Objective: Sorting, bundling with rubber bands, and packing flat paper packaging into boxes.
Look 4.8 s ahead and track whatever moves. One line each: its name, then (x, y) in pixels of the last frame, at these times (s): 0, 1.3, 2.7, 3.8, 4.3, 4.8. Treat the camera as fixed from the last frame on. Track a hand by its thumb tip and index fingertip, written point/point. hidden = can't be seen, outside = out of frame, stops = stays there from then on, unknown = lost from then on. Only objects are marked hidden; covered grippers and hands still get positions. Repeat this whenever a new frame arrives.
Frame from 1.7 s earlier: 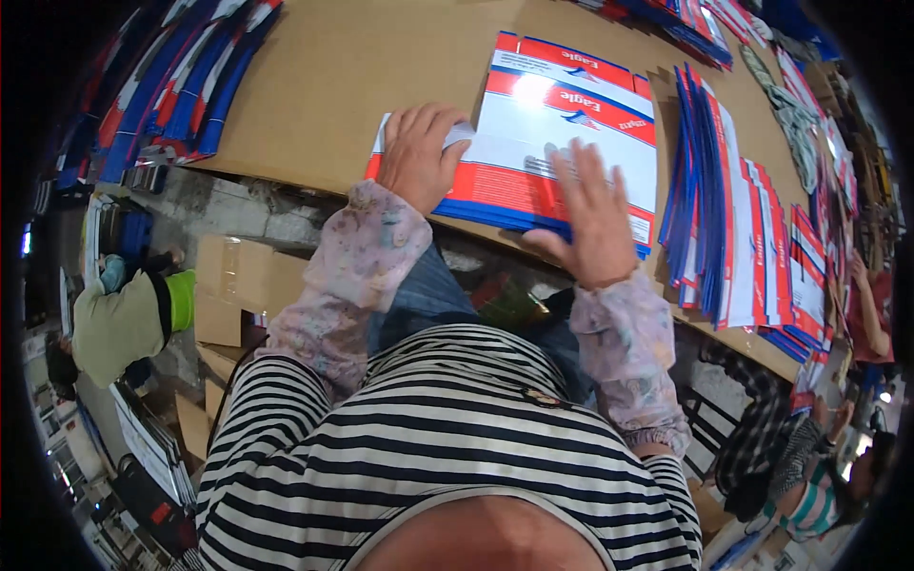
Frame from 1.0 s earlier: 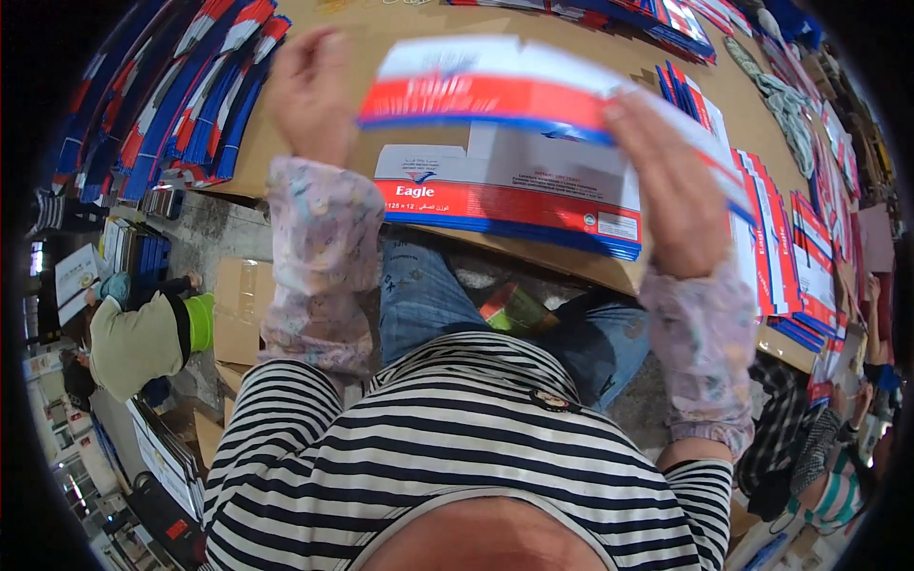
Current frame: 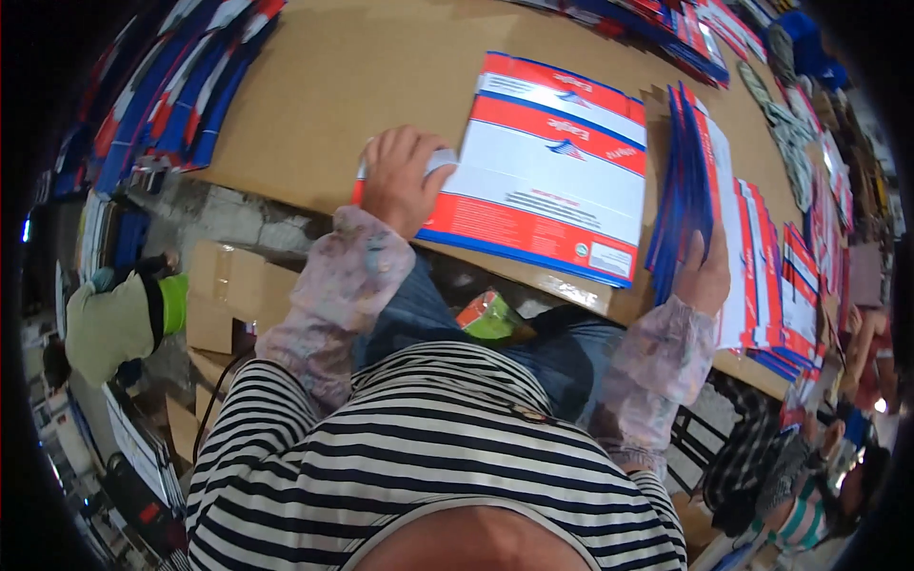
bunch of flat red, white and blue Eagle cartons: (714, 200) (667, 87) (542, 158) (535, 167) (537, 170) (526, 170)
left hand: (445, 168)/(440, 147) (327, 22)/(327, 1) (439, 209)/(430, 136) (433, 149)/(428, 142) (420, 155)/(417, 150) (442, 182)/(426, 170)
right hand: (696, 235)/(713, 220) (644, 203)/(654, 137) (483, 243)/(512, 175) (493, 254)/(505, 191) (495, 255)/(508, 192) (480, 258)/(495, 200)

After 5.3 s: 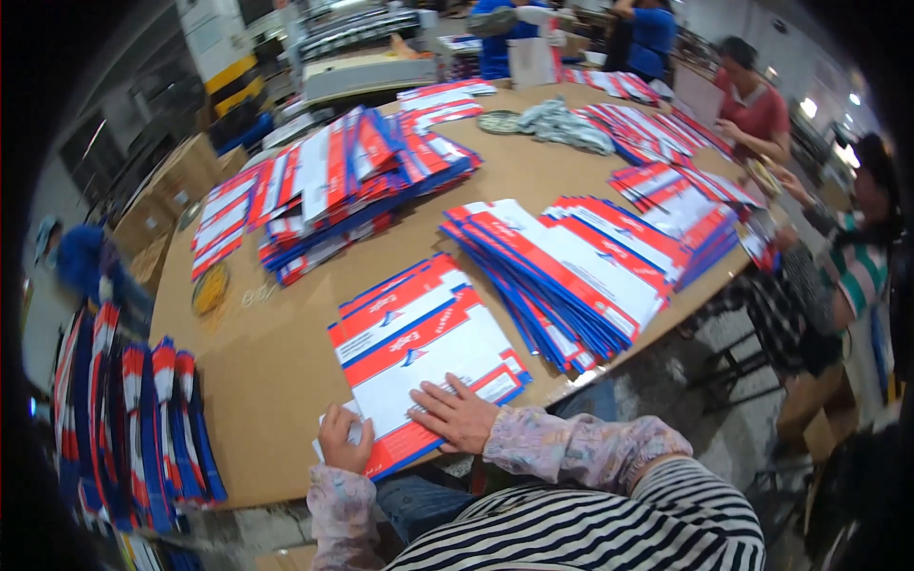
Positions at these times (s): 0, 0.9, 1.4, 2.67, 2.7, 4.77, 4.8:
bunch of flat red, white and blue Eagle cartons: (414, 371) (351, 335) (256, 141) hidden hidden hidden hidden
left hand: (369, 425)/(357, 427) (305, 413)/(297, 383) (249, 162)/(259, 165) (373, 403)/(359, 390) (372, 403)/(360, 390) (382, 403)/(369, 391) (383, 398)/(373, 388)
right hand: (440, 448)/(413, 408) (413, 379)/(373, 362) (470, 405)/(464, 372) (450, 431)/(432, 374) (450, 433)/(431, 377) (463, 413)/(451, 357) (458, 435)/(443, 380)

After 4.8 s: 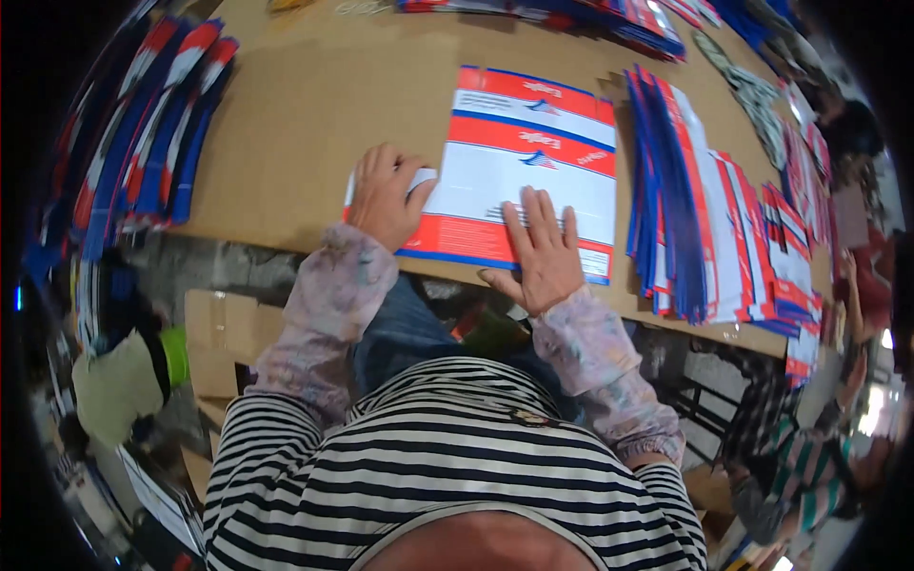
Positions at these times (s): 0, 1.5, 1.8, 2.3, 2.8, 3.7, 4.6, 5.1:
small stack of flat red, white and blue Eagle cartons: (524, 178) outside outside outside stops
thick fanned stack of flat Eagle cartons: (693, 207) (693, 207) (693, 207) (693, 207) (693, 207) (687, 217) (658, 207) (579, 190)
left hand: (429, 185)/(424, 168) outside outside (593, 47)/(576, 13) (638, 133)/(625, 155) (648, 147)/(627, 139) (598, 157)/(585, 123) (516, 146)/(509, 116)
right hand: (485, 273)/(510, 205) (668, 166)/(723, 111) (638, 272)/(683, 233) (652, 272)/(681, 242) (656, 200)/(668, 182) unknown

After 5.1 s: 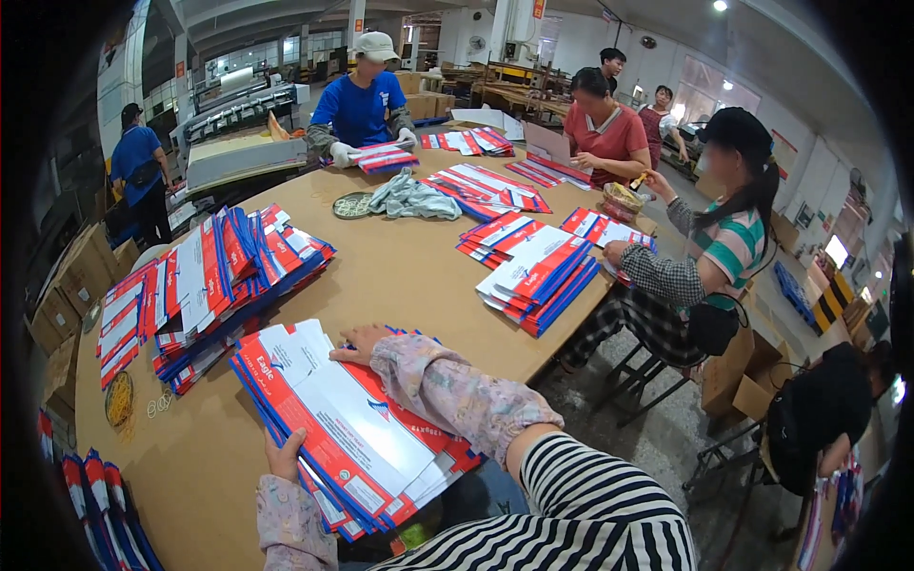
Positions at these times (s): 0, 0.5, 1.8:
thick fanned stack of flat Eagle cartons: (350, 421) (372, 442) (311, 352)
left hand: (299, 431)/(283, 413) (314, 425)/(300, 399) (336, 404)/(280, 366)
right hand: (331, 358)/(342, 327) (335, 394)/(347, 364) (339, 390)/(332, 334)

